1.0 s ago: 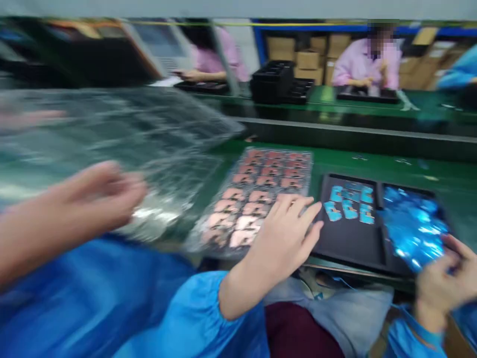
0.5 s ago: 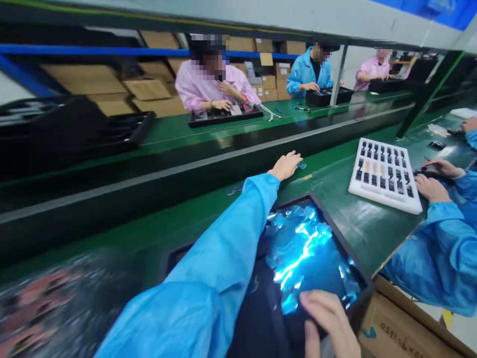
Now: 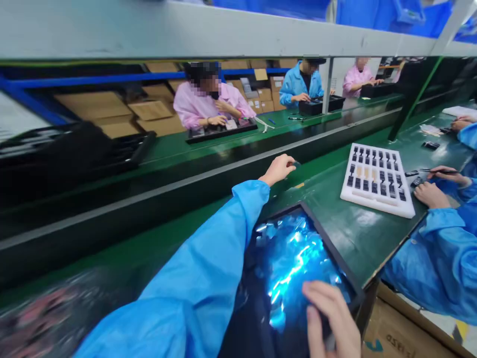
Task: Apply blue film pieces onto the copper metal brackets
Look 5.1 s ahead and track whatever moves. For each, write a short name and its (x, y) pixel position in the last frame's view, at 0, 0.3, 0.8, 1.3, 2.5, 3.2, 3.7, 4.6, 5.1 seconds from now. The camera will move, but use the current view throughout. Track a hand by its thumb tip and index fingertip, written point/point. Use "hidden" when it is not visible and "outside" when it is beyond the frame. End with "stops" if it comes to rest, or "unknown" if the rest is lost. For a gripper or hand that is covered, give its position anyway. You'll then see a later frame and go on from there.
copper metal bracket: (296, 164) (273, 231) outside outside outside outside hidden hidden hidden
left hand: (299, 170)/(298, 170) (254, 280)/(254, 279) unknown
right hand: (315, 306)/(306, 294) (284, 313)/(286, 273) unknown

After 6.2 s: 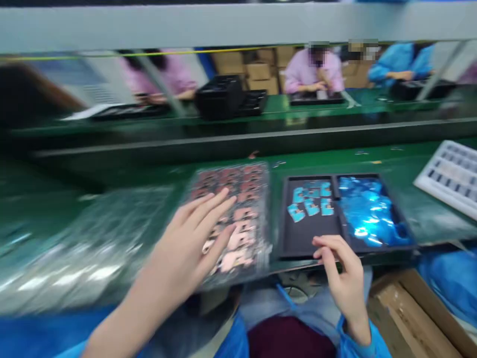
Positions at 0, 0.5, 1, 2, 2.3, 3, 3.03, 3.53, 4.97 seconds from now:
copper metal bracket: hidden (424, 150) (428, 149) (436, 177) (442, 200) (308, 254) (308, 253) (305, 252) (242, 246)
blue film piece: hidden hidden hidden hidden (434, 199) (309, 249) (309, 249) (306, 250) hidden
left hand: (231, 230)/(240, 200) (396, 163)/(394, 158) (423, 154)/(423, 150) unknown
right hand: (335, 245)/(324, 242) (466, 252)/(452, 250) outside (473, 205)/outside (429, 250)/(473, 233) (318, 241)/(314, 247) (319, 240)/(313, 247) (320, 246)/(312, 239) unknown

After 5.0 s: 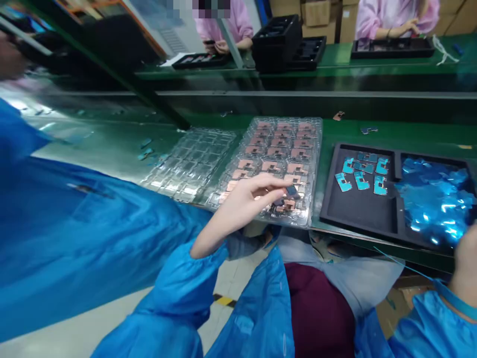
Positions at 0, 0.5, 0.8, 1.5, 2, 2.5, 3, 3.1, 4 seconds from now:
copper metal bracket: (287, 197) (302, 170) (298, 168) hidden hidden hidden hidden hidden hidden
copper metal bracket: outside outside outside outside outside (415, 226) (392, 228) (390, 229) (368, 213)
blue film piece: hidden hidden hidden hidden outside (417, 224) (391, 229) (390, 231) (369, 226)
left hand: (289, 190)/(290, 186) (300, 164)/(304, 168) (295, 163)/(298, 164) outside/(474, 167) outside (419, 227)/(418, 228) (390, 225)/(389, 221) (388, 225)/(385, 215) (373, 217)/(362, 208)

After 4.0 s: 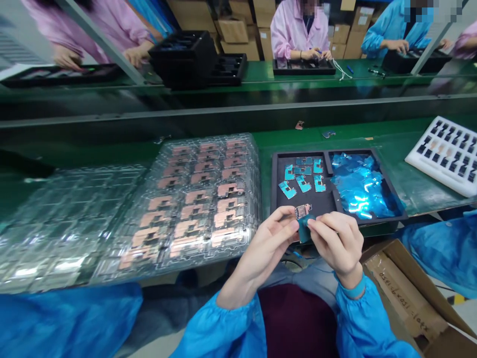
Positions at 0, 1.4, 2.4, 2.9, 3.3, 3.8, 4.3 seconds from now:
copper metal bracket: (303, 217) (231, 190) hidden hidden hidden hidden hidden
copper metal bracket: (329, 134) (329, 134) (329, 134) (329, 134) (329, 134) (329, 134) (322, 155)
left hand: (303, 221)/(298, 214) (225, 195)/(232, 197) (240, 211)/(243, 204) (245, 220)/(245, 203) (259, 232)/(259, 210) (352, 141)/(348, 143) unknown
right hand: (313, 227)/(305, 224) (371, 201)/(388, 183) unknown

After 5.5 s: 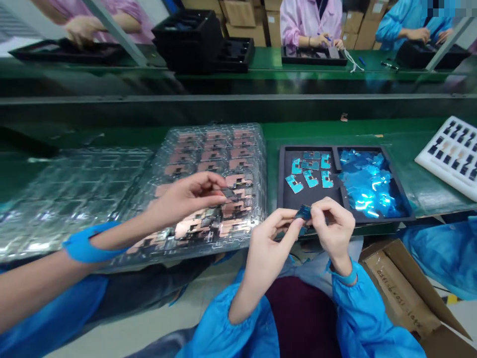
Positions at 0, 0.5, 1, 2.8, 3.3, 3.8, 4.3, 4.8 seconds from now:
copper metal bracket: (304, 215) (299, 216) (293, 215) (293, 211) (311, 207) (312, 205) (282, 208) (243, 183)
blue film piece: (305, 213) (298, 215) (296, 229) hidden hidden hidden hidden hidden
left hand: (305, 221)/(305, 222) (295, 223)/(301, 217) (290, 221)/(290, 213) unknown
right hand: (315, 207)/(312, 220) (310, 214)/(301, 204) (307, 233)/(296, 232) (297, 211)/(295, 212) (308, 223)/(318, 212) unknown

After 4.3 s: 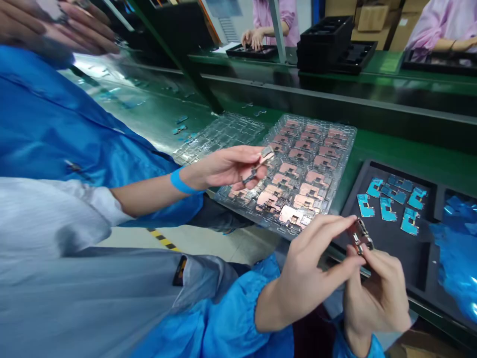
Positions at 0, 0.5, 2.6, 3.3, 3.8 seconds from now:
copper metal bracket: (361, 239) (319, 183) hidden hidden hidden
copper metal bracket: outside outside (469, 120) (303, 207) (277, 209)
left hand: (364, 263)/(362, 222) (309, 181)/(321, 180) outside/(470, 133) (284, 219)/(291, 196) (252, 214)/(258, 206)
right hand: (350, 252)/(360, 250) (355, 259)/(355, 244) (446, 324)/(442, 319) (304, 204)/(316, 196) (250, 206)/(267, 207)

